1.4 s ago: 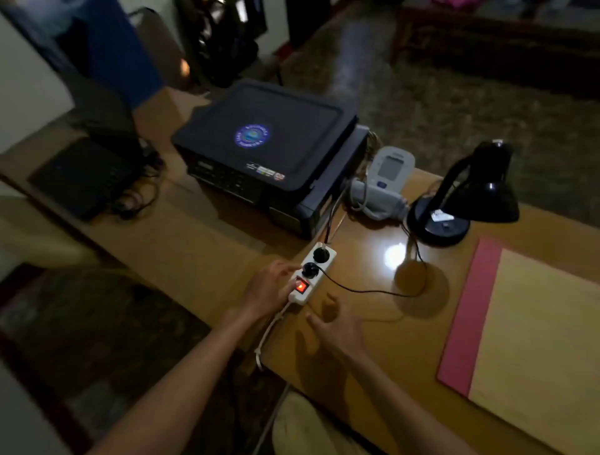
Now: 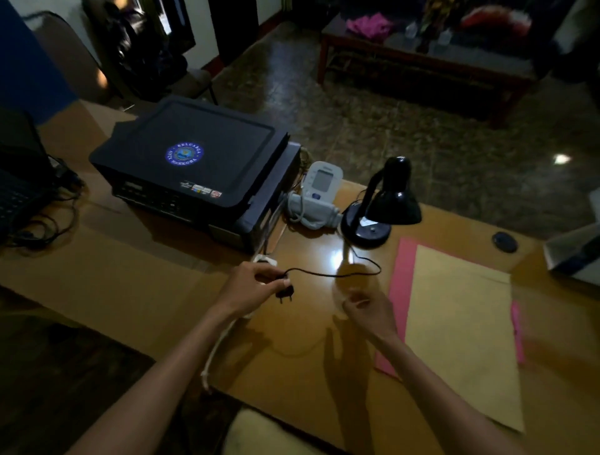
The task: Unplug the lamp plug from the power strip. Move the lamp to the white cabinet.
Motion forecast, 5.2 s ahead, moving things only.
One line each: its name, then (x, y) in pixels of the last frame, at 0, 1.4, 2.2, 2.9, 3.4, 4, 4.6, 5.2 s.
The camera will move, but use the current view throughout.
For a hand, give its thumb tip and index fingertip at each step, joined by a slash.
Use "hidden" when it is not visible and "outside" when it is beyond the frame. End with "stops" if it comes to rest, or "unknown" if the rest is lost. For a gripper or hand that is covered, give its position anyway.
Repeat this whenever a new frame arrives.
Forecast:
black desk lamp: (385, 204) (393, 201) (384, 205) (408, 220) (569, 273) outside hidden hidden
black lamp plug: (284, 291) (333, 310) (347, 307) (352, 319) (390, 368) outside outside outside
left hand: (288, 281)/(285, 271) (339, 306)/(331, 300) (352, 304)/(348, 301) (356, 312)/(351, 305) (404, 364)/(387, 350) outside outside outside
right hand: (344, 301)/(346, 298) (370, 244)/(366, 199) (360, 244)/(372, 209) (372, 267)/(391, 226) (439, 315)/(475, 263) outside outside outside

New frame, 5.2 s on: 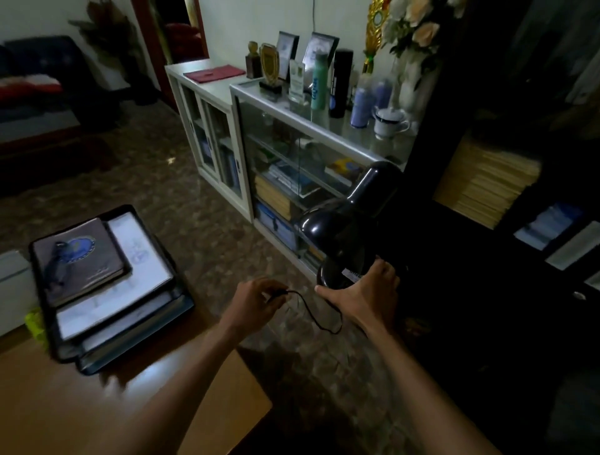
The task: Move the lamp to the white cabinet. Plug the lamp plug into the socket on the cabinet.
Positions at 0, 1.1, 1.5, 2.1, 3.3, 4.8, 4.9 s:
black desk lamp: (349, 228) (249, 86) (206, 63) (227, 35) (244, 73) (261, 67) (261, 68)
black lamp plug: (276, 294) (213, 124) (160, 92) (167, 32) (217, 31) (217, 48) (216, 44)
left hand: (285, 296)/(288, 290) (222, 125)/(218, 122) (168, 93)/(165, 90) (173, 35)/(171, 31) (221, 32)/(223, 32) (219, 50)/(222, 47) (218, 47)/(221, 45)
right hand: (316, 285)/(379, 259) (243, 116)/(264, 105) (195, 87)/(216, 81) (207, 54)/(234, 53) (229, 80)/(251, 76) (244, 79)/(267, 79) (246, 80)/(267, 79)

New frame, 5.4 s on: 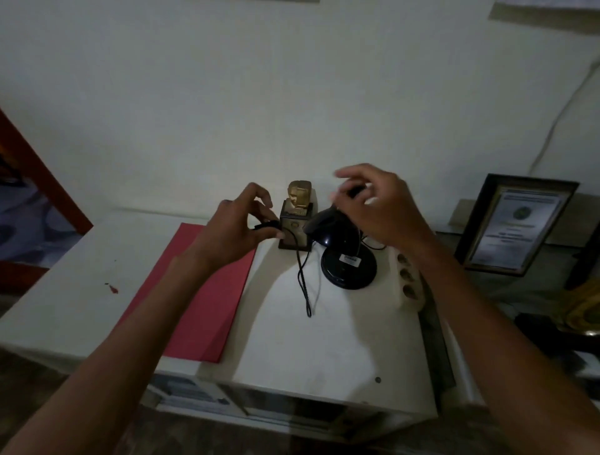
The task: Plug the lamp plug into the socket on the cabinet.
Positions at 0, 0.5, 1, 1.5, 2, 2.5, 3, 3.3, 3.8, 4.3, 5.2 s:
black lamp plug: (268, 226) (252, 194) (325, 87) (426, 83) (419, 213) (422, 270) (413, 260) (413, 260) (406, 254) (405, 255) (410, 253)
left hand: (283, 235)/(269, 209) (272, 198)/(241, 175) (294, 214)/(301, 211) (356, 176)/(351, 157) (403, 191)/(384, 188) (387, 265)/(402, 230) (383, 268)/(383, 241) (382, 272)/(384, 243) (378, 250)/(385, 222) (381, 261)/(391, 232) (387, 256)/(390, 234)
right hand: (335, 195)/(335, 178) (260, 199)/(263, 202) (324, 96)/(323, 100) (427, 88)/(429, 84) (429, 217)/(422, 207) (428, 270)/(422, 265) (423, 256)/(418, 252) (418, 253)/(417, 246) (413, 241)/(409, 240) (407, 253)/(408, 239) (409, 252)/(409, 258)

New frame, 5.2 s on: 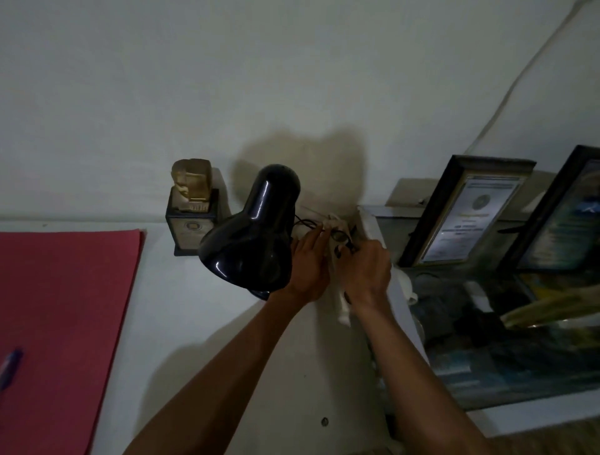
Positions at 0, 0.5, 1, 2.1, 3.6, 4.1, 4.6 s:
left hand: (323, 253)/(325, 223) (328, 256)/(326, 223) (327, 259)/(329, 226) (282, 303)/(285, 273) unknown
right hand: (349, 247)/(349, 253) (339, 242)/(332, 253) (345, 248)/(344, 256) (299, 283)/(297, 261) (280, 305)/(273, 273) (281, 306)/(273, 273) (293, 311)/(290, 268)

